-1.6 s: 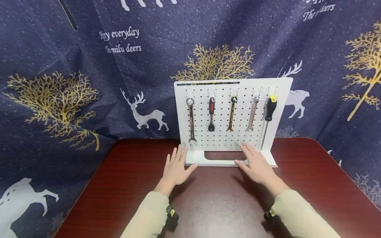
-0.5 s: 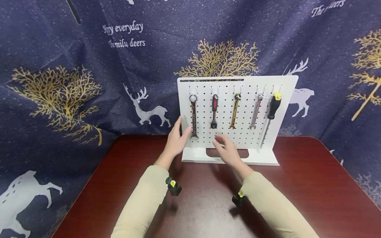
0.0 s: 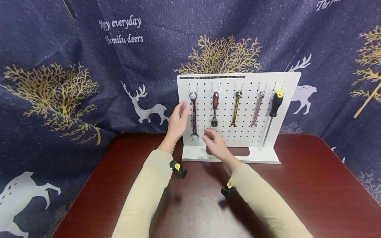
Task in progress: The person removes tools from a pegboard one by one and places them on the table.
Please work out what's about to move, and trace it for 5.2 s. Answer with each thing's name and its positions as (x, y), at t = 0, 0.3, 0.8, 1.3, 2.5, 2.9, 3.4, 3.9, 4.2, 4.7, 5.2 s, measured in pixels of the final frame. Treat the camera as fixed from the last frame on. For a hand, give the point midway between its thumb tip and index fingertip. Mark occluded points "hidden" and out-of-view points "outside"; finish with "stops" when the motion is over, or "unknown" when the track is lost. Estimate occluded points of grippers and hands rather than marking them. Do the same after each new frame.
large silver combination wrench: (194, 116) (194, 116) (192, 117) (197, 123) (203, 126) (201, 131) (200, 143) (200, 155) (199, 162) (197, 172) (197, 177)
left hand: (185, 103) (189, 93) (191, 93) (193, 95) (199, 95) (197, 101) (196, 113) (196, 123) (195, 129) (193, 139) (193, 144)
right hand: (203, 133) (197, 132) (193, 135) (198, 143) (205, 147) (202, 153) (200, 166) (200, 175) (200, 181) (199, 192) (198, 195)

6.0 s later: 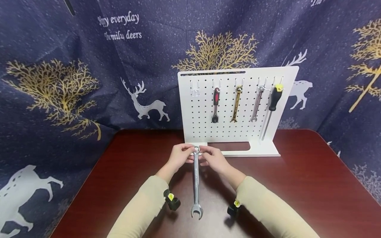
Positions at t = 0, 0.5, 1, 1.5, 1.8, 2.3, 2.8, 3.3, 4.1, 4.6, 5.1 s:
large silver combination wrench: (196, 181) (196, 187) stops
left hand: (194, 148) (191, 155) (191, 158) (191, 158) (190, 159) (190, 159) (189, 158) (189, 158) (195, 147) (202, 133) (208, 117)
right hand: (200, 151) (199, 158) (196, 161) (196, 161) (196, 161) (196, 161) (196, 161) (198, 161) (208, 152) (215, 144) (218, 133)

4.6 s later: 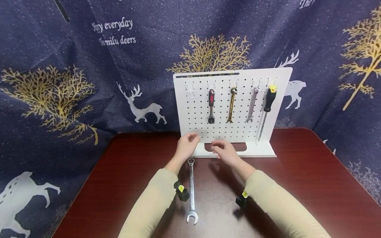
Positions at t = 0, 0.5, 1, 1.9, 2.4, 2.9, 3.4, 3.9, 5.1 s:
ratchet wrench with red and black handle: (211, 106) (211, 106) (211, 106) (211, 108) (212, 113) (214, 114) (214, 114) (215, 115) (209, 138)
left hand: (198, 135) (204, 119) (209, 102) (212, 92) (212, 94) (213, 94) (213, 96) (213, 99) (207, 122)
right hand: (212, 145) (214, 134) (214, 125) (210, 120) (212, 125) (213, 127) (214, 128) (215, 129) (209, 151)

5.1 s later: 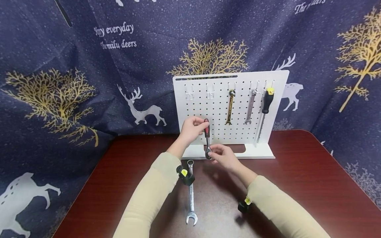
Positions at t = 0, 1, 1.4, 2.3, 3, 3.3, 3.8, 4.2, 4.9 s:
ratchet wrench with red and black handle: (208, 139) (202, 155) (201, 161) (201, 168) (201, 175) (200, 178) stops
left hand: (206, 123) (202, 140) (201, 145) (200, 153) (199, 159) (197, 161) (195, 165) stops
right hand: (208, 152) (203, 168) (202, 174) (203, 170) (202, 163) (202, 164) (202, 167) (202, 170) (201, 172)

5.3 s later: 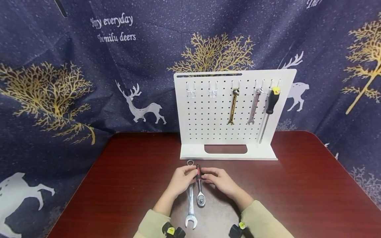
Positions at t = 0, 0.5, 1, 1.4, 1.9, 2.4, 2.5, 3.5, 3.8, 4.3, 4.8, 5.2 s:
ratchet wrench with red and black handle: (199, 184) (205, 195) stops
gold combination wrench: (233, 106) (233, 106) (233, 106) (233, 106) (233, 106) (233, 106) (233, 106) (233, 109) (232, 110) (236, 113) (238, 116) (239, 116)
left hand: (196, 169) (196, 163) (203, 151) (210, 139) (221, 121) (230, 105) (231, 101) (237, 90) (237, 90) (238, 92) stops
right hand: (202, 173) (211, 166) (226, 155) (232, 147) (235, 137) (235, 128) (235, 125) (231, 117) (229, 120) (233, 127) (236, 134) (237, 136)

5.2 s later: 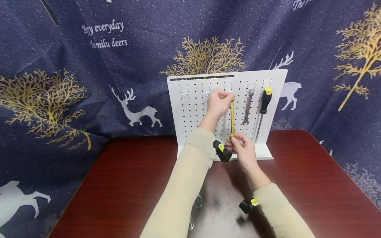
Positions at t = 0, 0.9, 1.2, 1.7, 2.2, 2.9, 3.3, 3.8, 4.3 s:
gold combination wrench: (232, 116) (233, 119) (230, 125) (225, 135) (220, 144) (214, 154) (212, 160) (209, 167) (207, 173)
left hand: (231, 95) (232, 97) (229, 104) (225, 113) (222, 124) (214, 134) (210, 140) (208, 147) (206, 152)
right hand: (231, 137) (232, 138) (230, 145) (224, 155) (220, 164) (214, 173) (212, 178) (210, 184) (210, 168)

